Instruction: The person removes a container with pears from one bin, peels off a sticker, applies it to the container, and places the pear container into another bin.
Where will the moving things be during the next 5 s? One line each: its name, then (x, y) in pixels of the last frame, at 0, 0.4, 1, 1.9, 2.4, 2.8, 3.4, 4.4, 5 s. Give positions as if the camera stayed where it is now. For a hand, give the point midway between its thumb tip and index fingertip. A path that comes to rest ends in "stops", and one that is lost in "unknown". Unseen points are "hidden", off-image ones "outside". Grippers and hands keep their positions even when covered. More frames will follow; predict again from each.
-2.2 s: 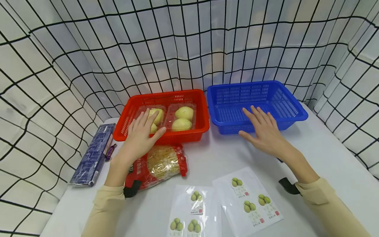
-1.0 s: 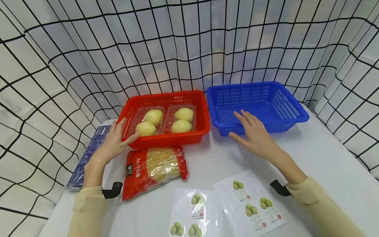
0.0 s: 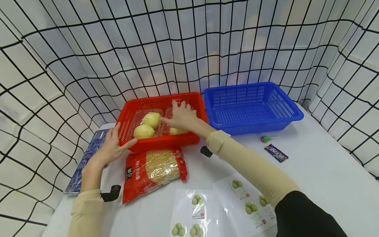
clear plastic container of two pears: (176, 125) (177, 124) (178, 124) (178, 122) (179, 121) (176, 111) (190, 119) (226, 152) (222, 164)
right hand: (161, 110) (159, 109) (161, 114) (163, 115) (160, 111) (155, 102) (171, 111) (207, 152) (205, 169)

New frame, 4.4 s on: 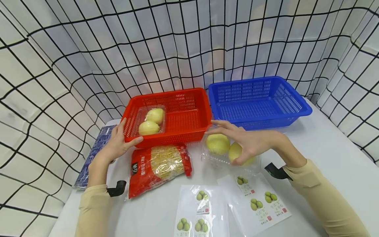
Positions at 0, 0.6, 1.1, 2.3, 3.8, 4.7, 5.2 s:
clear plastic container of two pears: (230, 149) (226, 160) (229, 155) (229, 151) (226, 146) stops
left hand: (127, 128) (127, 128) (127, 127) (127, 126) (198, 154) (223, 209) (218, 212)
right hand: (211, 149) (209, 166) (211, 162) (216, 149) (229, 178) (232, 185) (232, 183)

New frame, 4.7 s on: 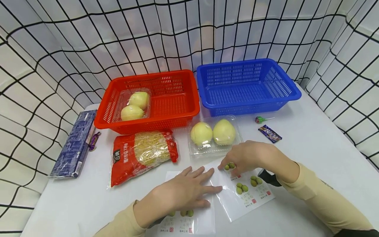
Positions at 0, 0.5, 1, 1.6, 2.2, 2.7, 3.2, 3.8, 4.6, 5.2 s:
white sticker with pear picture: (232, 170) (232, 170) (232, 170) (229, 176) (229, 178) (232, 178) (234, 169) (211, 141) (213, 143) (213, 144)
left hand: (209, 197) (204, 201) (203, 202) (204, 202) (204, 202) (204, 201) (204, 201) (205, 202) (198, 151) (196, 153)
right hand: (219, 174) (218, 172) (217, 172) (217, 170) (215, 169) (226, 166) (235, 155) (214, 138) (215, 137) (210, 134)

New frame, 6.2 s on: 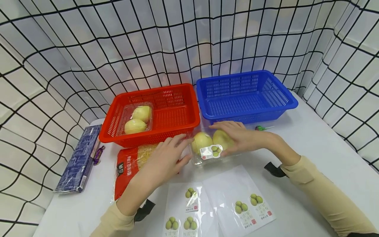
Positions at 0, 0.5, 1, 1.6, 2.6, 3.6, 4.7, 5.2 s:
clear plastic container of two pears: (214, 143) (215, 144) (220, 146) (217, 150) (229, 90) (224, 102) hidden (224, 102)
white sticker with pear picture: (211, 152) (212, 152) (216, 155) (211, 160) (218, 84) (211, 97) hidden (211, 98)
left hand: (186, 149) (167, 134) unknown
right hand: (207, 141) (209, 144) (211, 147) (208, 149) (218, 82) (210, 95) unknown

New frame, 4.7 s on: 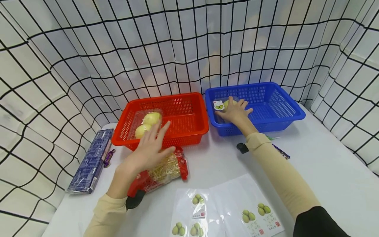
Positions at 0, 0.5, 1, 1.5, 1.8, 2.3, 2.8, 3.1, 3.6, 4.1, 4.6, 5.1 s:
clear plastic container of two pears: (147, 123) (147, 123) (147, 123) (147, 123) (147, 123) (147, 127) (150, 125) (151, 124) (155, 123) (156, 111) (180, 113) (197, 127)
left hand: (163, 135) (117, 130) stops

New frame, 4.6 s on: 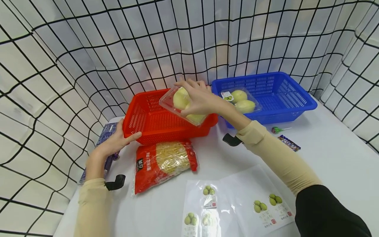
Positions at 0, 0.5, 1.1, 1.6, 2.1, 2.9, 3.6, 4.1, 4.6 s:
clear plastic container of two pears: (188, 105) (207, 119) (231, 147) (235, 156) (237, 158) (240, 156) stops
left hand: (127, 124) (126, 124) (126, 125) (127, 125) (126, 125) (127, 122) (190, 195) (193, 199) (191, 201)
right hand: (170, 99) (192, 117) (219, 146) (221, 155) (222, 157) (226, 154) (225, 158) (202, 192) (203, 199)

